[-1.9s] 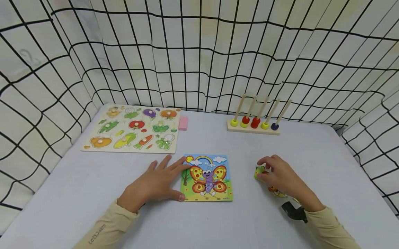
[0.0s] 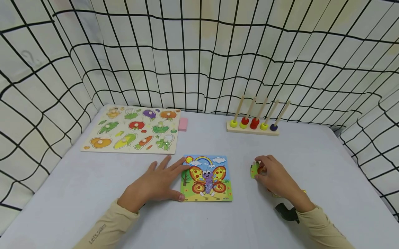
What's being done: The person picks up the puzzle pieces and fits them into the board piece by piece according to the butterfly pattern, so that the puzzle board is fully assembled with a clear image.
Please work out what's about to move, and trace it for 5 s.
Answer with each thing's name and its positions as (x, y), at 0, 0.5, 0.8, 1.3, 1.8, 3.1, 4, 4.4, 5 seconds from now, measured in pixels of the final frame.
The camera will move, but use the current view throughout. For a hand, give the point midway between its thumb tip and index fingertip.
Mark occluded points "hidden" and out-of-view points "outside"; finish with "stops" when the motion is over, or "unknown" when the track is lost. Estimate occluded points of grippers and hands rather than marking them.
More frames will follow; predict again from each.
green corner puzzle piece: (256, 170) (255, 171) (255, 172) (241, 177) (222, 181) (192, 188) stops
right hand: (246, 169) (248, 165) (247, 165) (234, 169) (216, 175) (187, 182) stops

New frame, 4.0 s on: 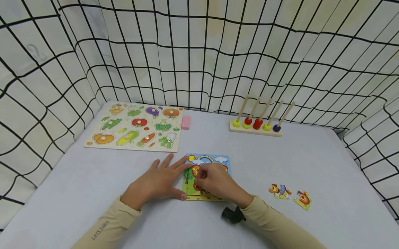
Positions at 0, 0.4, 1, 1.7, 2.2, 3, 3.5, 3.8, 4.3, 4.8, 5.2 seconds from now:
right hand: (189, 182) (190, 182) (190, 182) (212, 175) (230, 173) (259, 174) (264, 179) (267, 183) (268, 186) (268, 189) (267, 190)

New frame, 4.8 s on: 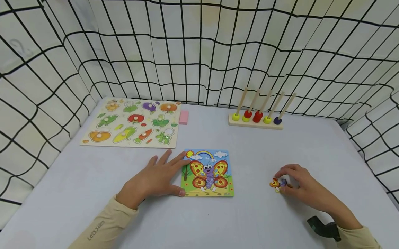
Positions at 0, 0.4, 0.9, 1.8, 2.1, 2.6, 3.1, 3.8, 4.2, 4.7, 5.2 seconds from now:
purple butterfly body puzzle piece: (280, 185) (279, 183) (279, 181) (279, 179) (279, 180) (280, 181) (280, 182) (273, 182) (258, 180) (240, 177) (224, 178)
right hand: (268, 185) (267, 185) (267, 185) (267, 186) (267, 187) (267, 183) (268, 183) (270, 179) (255, 177) (237, 174) (222, 175)

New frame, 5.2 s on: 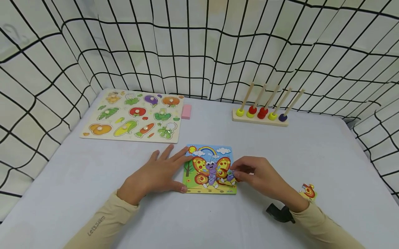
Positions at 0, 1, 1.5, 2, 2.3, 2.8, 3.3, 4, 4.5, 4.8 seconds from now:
purple butterfly body puzzle piece: (228, 176) (206, 179) stops
right hand: (225, 173) (205, 176) (203, 176) (202, 177) (203, 176) (205, 177) (219, 176) (237, 175) (252, 175) (262, 176)

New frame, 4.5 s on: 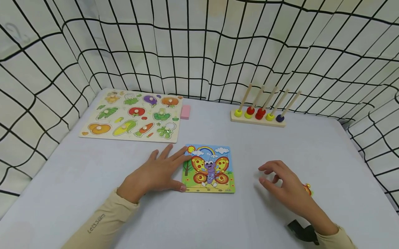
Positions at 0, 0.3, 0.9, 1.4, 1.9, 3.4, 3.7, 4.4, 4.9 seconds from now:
right hand: (251, 174) (260, 176) (286, 173) (288, 184) (286, 191) (288, 191) (290, 193) (289, 194) (289, 187)

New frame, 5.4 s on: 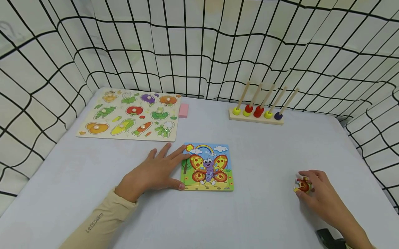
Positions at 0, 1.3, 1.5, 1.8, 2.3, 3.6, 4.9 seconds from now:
orange wing corner puzzle piece: (303, 185) (301, 185) (302, 187) (302, 187) (299, 187) (270, 181) (243, 178)
right hand: (288, 183) (295, 182) (295, 181) (294, 181) (291, 180) (264, 177) (236, 174)

